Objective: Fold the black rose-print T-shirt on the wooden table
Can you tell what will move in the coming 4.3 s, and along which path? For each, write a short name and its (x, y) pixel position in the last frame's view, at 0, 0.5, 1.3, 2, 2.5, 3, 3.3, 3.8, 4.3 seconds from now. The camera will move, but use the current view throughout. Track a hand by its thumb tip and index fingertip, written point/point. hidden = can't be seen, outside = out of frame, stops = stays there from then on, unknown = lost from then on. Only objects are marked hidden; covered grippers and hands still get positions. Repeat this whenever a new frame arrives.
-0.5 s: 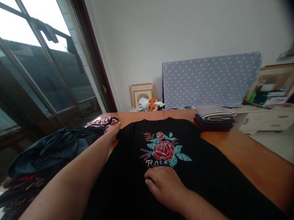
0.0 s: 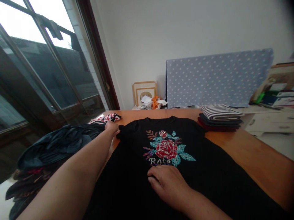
right hand: (151, 179)/(149, 179) (151, 179)/(149, 179) (151, 181)/(148, 180) (151, 183)/(150, 179) (151, 180)/(146, 176) (148, 184)/(143, 179) (146, 193)/(142, 182) outside/(195, 191) outside/(233, 203)

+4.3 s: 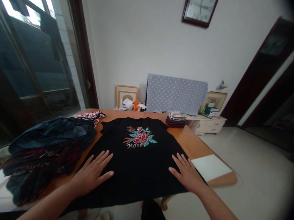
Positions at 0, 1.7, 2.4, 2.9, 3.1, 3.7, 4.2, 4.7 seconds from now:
left hand: (110, 173)/(113, 155) (161, 131)/(161, 128) (164, 132)/(162, 129) unknown

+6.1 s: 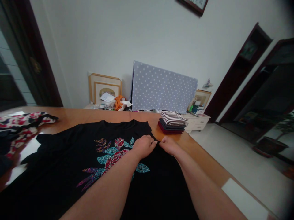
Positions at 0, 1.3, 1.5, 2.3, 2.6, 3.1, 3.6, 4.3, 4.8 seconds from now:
left hand: (157, 143)/(154, 146) (156, 147)/(158, 144) (156, 147)/(158, 144) (152, 143)/(152, 142) (148, 142)/(150, 140) (149, 142)/(151, 140) (150, 143)/(153, 140) (153, 142)/(152, 141) (153, 141)/(153, 141)
right hand: (160, 144)/(162, 145) (167, 142)/(166, 142) (162, 140)/(163, 141) (146, 120)/(146, 119) (155, 129)/(155, 129) (165, 138)/(164, 136) (161, 148)/(159, 146) (164, 146)/(163, 146) (162, 147)/(160, 147)

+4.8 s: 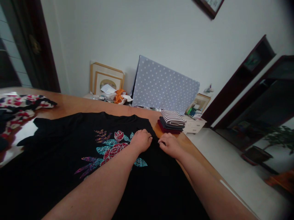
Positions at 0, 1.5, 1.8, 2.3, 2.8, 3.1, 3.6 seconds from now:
black rose-print T-shirt: (109, 161) (117, 168) (117, 168) (117, 168) (114, 174) stops
left hand: (152, 138)/(152, 138) (127, 119)/(130, 120) (122, 117)/(124, 120) unknown
right hand: (161, 144)/(158, 144) (152, 149)/(153, 140) (153, 149)/(153, 140) (151, 150)/(152, 142) stops

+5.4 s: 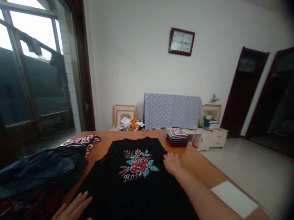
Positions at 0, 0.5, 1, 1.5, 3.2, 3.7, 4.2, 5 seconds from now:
right hand: (164, 159)/(164, 158) (187, 189)/(187, 179) (197, 195)/(194, 184) (198, 195)/(195, 185) (220, 217)/outside outside/(221, 213) outside/(223, 209) outside/(216, 218)

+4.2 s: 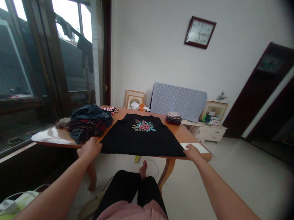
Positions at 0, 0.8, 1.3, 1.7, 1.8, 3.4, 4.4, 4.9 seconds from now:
right hand: (186, 151)/(186, 147) (182, 151)/(181, 149) stops

